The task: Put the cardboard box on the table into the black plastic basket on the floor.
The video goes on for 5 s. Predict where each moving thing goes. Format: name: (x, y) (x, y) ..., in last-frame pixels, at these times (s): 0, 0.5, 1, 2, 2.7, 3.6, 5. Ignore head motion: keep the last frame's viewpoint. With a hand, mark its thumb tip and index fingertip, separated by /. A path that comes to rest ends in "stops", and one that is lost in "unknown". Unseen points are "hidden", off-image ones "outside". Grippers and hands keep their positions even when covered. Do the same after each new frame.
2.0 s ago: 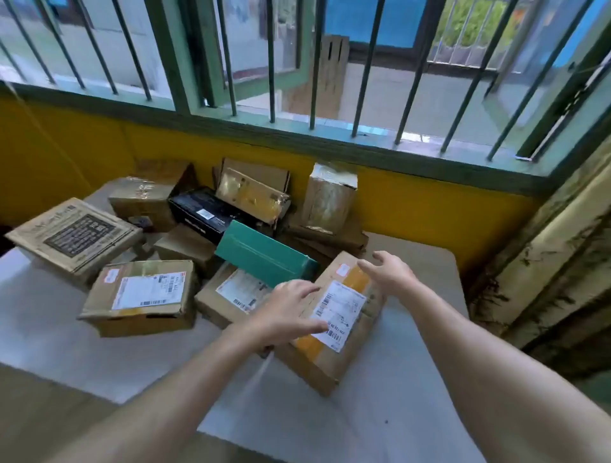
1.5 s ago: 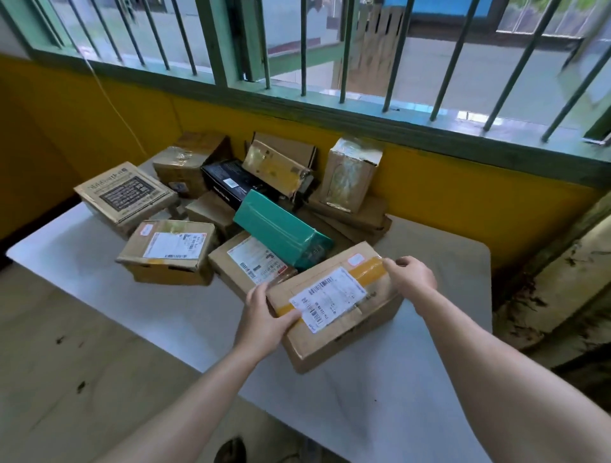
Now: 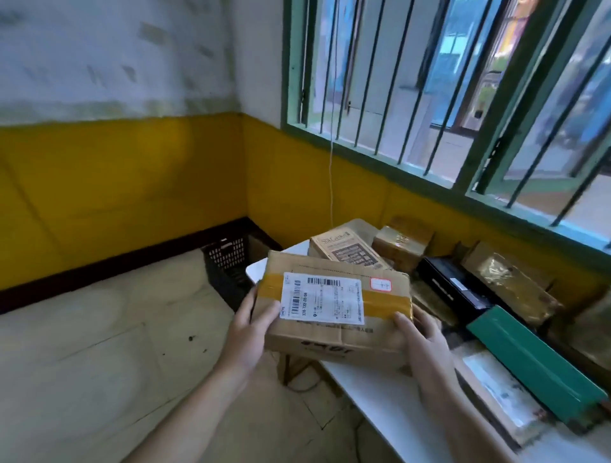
cardboard box with yellow tape stripe and white label: (334, 307) (232, 225) (203, 196) (235, 211) (244, 255) (246, 260) (246, 260)
left hand: (277, 300)/(270, 277) (189, 222)/(186, 213) (173, 196)/(173, 185) (221, 206)/(220, 208) (232, 251)/(233, 251) (235, 243)/(237, 248) (250, 195)/(253, 198)
right hand: (398, 311)/(401, 297) (273, 218)/(276, 212) (231, 192)/(237, 188) (246, 216)/(252, 221) (249, 265)/(254, 268) (249, 256)/(250, 256) (242, 211)/(247, 213)

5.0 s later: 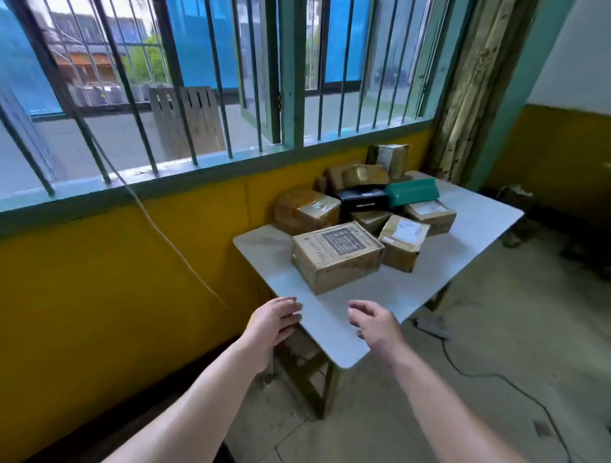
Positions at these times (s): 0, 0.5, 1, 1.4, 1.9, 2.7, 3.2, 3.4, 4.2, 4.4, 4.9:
SukGarden printed cardboard box: (337, 255) (337, 255) (339, 251) (337, 251) (332, 230) (329, 234) (300, 258) (261, 297) (107, 423) (104, 429) (119, 451)
left hand: (292, 303)/(298, 298) (318, 254)/(316, 254) (309, 245)/(295, 251) (317, 243)/(309, 248) (293, 226)/(295, 235) (286, 236)/(303, 236) (251, 282)/(262, 276) (190, 347)/(220, 326) (40, 462)/outside (38, 462)/outside (80, 441)/(74, 447)
right hand: (348, 309)/(346, 304) (380, 255)/(376, 253) (366, 226)/(365, 222) (355, 222)/(353, 220) (365, 199)/(359, 206) (360, 208)/(351, 206) (331, 221)/(327, 219) (298, 247)/(288, 251) (147, 366)/(150, 361) (131, 381)/(150, 367) (149, 449)/(157, 413)

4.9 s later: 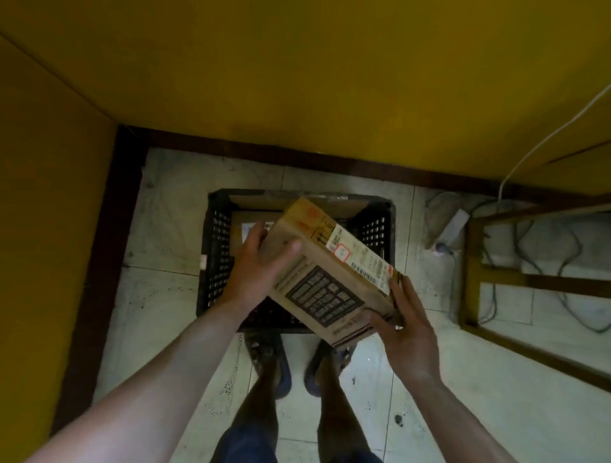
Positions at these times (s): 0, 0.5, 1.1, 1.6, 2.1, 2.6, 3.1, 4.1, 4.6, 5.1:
SukGarden printed cardboard box: (329, 274) (347, 263) (346, 267) (346, 254) (344, 260) (352, 263) stops
left hand: (304, 239)/(282, 219) (326, 299)/(322, 284) (326, 298)/(328, 284) (327, 293)/(322, 280) (336, 281)/(337, 277) (420, 272)/(422, 268) unknown
right hand: (367, 309)/(394, 268) (364, 301)/(368, 297) (357, 291)/(369, 294) (358, 290)/(363, 292) (361, 286)/(359, 283) (471, 309)/(468, 305) unknown

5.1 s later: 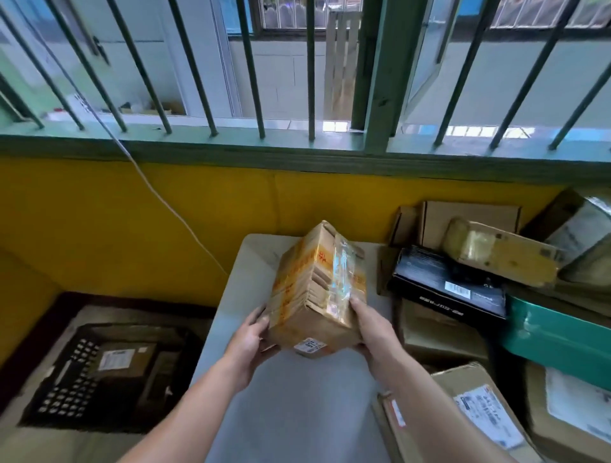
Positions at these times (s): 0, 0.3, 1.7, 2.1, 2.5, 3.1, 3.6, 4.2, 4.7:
cardboard box with red-printed yellow tape: (317, 289) (308, 288) (313, 293) (303, 299) (293, 305) (38, 427) outside (13, 342) (49, 387)
left hand: (267, 315)/(270, 303) (253, 288)/(269, 280) (251, 264)/(273, 273) unknown
right hand: (348, 297)/(343, 303) (353, 263)/(339, 265) (336, 279)/(339, 251) unknown

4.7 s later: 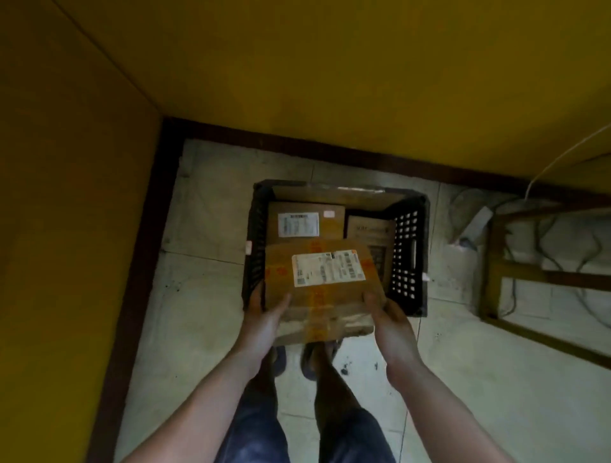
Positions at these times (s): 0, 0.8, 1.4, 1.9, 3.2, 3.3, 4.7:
cardboard box with red-printed yellow tape: (322, 288) (305, 277) stops
left hand: (293, 285)/(280, 271) (293, 263)/(285, 257) (315, 273)/(317, 270) (504, 330)/(496, 312) outside outside unknown
right hand: (370, 289)/(368, 290) (331, 273)/(331, 274) (358, 283)/(355, 286) (577, 422)/(556, 379) outside outside unknown

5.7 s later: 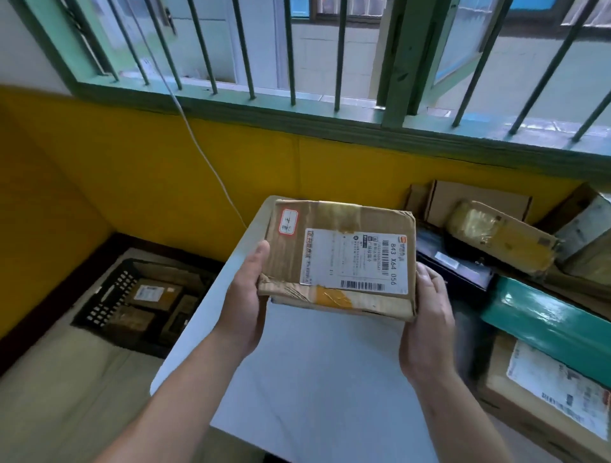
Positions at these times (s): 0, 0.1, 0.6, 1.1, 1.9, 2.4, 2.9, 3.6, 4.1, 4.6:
small cardboard box with white label and red sticker: (340, 259) (308, 269) (62, 318) (7, 289) (70, 252) (126, 277) (135, 281) (63, 243) hidden hidden
left hand: (270, 242)/(297, 242) (255, 271)/(265, 256) (8, 341)/(22, 316) outside (51, 264)/(57, 259) (111, 286)/(117, 283) (121, 290)/(125, 290) (70, 243)/(80, 243) (38, 217)/(50, 220) (104, 336)/(115, 343)
right hand: (416, 269)/(399, 261) (374, 271)/(353, 261) (106, 312)/(118, 294) (47, 283)/(61, 267) (92, 263)/(97, 258) (138, 291)/(141, 286) (145, 294)/(150, 291) (93, 249)/(104, 247) (39, 250)/(60, 246) (121, 439)/(161, 431)

